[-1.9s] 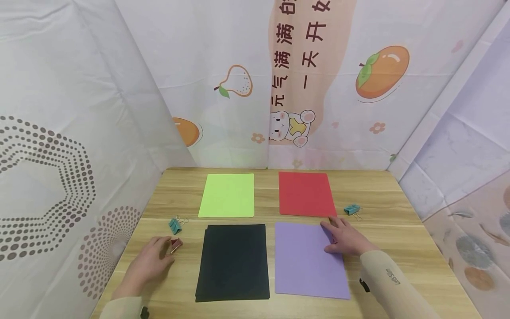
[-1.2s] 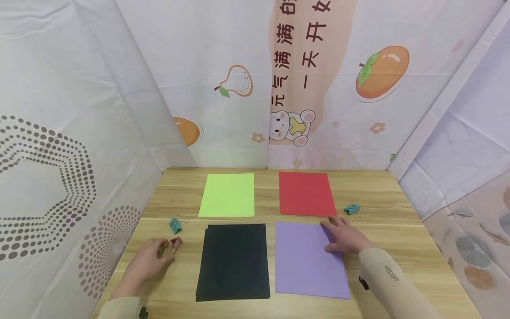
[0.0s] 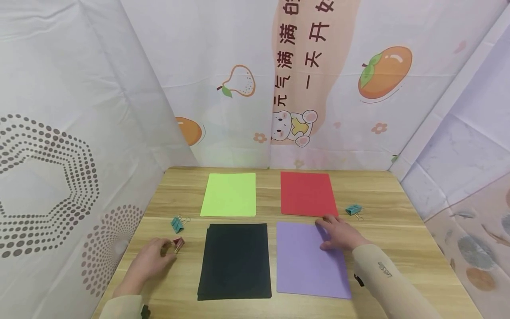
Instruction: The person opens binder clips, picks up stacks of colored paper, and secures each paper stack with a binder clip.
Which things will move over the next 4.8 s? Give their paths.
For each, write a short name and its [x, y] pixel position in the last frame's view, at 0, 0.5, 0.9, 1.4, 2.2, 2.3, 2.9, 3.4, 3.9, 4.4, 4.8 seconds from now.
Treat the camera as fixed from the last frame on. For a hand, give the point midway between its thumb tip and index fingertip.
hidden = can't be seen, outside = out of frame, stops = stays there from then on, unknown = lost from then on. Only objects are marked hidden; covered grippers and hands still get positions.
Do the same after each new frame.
pink binder clip: [178, 243] [182, 242] [184, 242] [185, 241] [186, 241] [186, 240] [185, 243] [186, 242] [186, 242] [186, 242] [191, 238]
left hand: [168, 253] [172, 253] [174, 252] [179, 251] [179, 252] [180, 252] [179, 251] [178, 252] [177, 252] [176, 253] [181, 249]
right hand: [318, 238] [318, 238] [318, 238] [318, 237] [318, 237] [318, 237] [318, 237] [318, 237] [318, 237] [316, 235] [303, 229]

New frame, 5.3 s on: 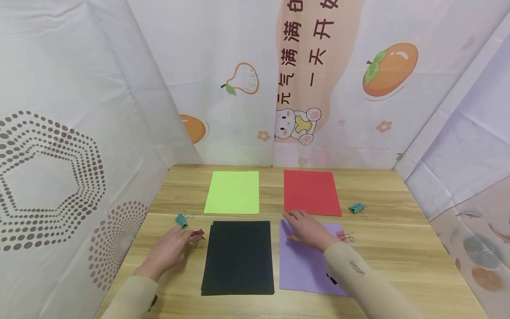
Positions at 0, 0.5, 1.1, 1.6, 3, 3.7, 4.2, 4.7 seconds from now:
right hand: [285, 229] [264, 234] [261, 239] [262, 241] [262, 241] [264, 235] [263, 245] [263, 242]

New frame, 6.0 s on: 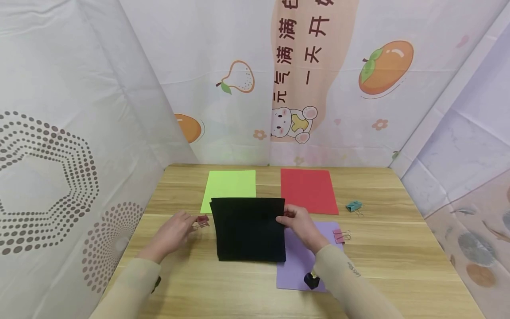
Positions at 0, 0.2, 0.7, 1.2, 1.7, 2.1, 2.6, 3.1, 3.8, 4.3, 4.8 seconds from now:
pink binder clip: [202, 221] [204, 219] [207, 219] [208, 221] [211, 222] stops
left hand: [192, 228] [193, 228] [197, 227] [201, 226] [203, 227] [206, 227] [204, 232] [203, 231] [202, 234] [204, 230] [204, 228]

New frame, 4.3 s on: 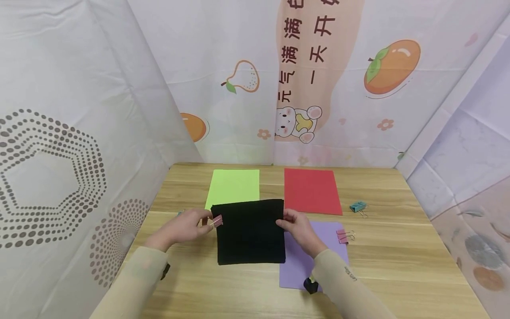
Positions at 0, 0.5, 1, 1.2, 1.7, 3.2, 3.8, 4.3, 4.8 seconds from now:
pink binder clip: [217, 222] [217, 222] [216, 223] [215, 224] [215, 229] [214, 235] [213, 240] stops
black paper stack: [249, 232] [249, 234] [248, 237] [246, 238] [245, 243] [241, 253] [240, 259] stops
left hand: [208, 228] [208, 226] [208, 228] [207, 229] [208, 232] [208, 240] [206, 239] [200, 238] [195, 241]
right hand: [275, 223] [273, 225] [272, 227] [271, 229] [270, 235] [270, 237] [274, 233] [290, 222] [309, 215]

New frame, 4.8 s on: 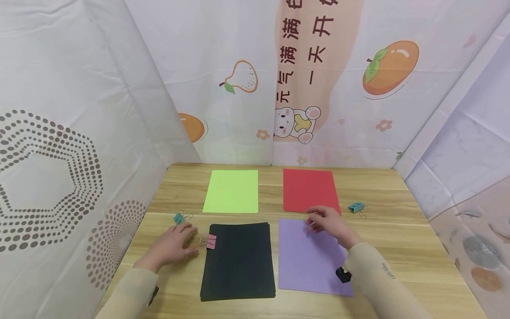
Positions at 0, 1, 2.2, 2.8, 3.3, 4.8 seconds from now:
right hand: [308, 216] [329, 209] [348, 207] [353, 210] [355, 213] [365, 213]

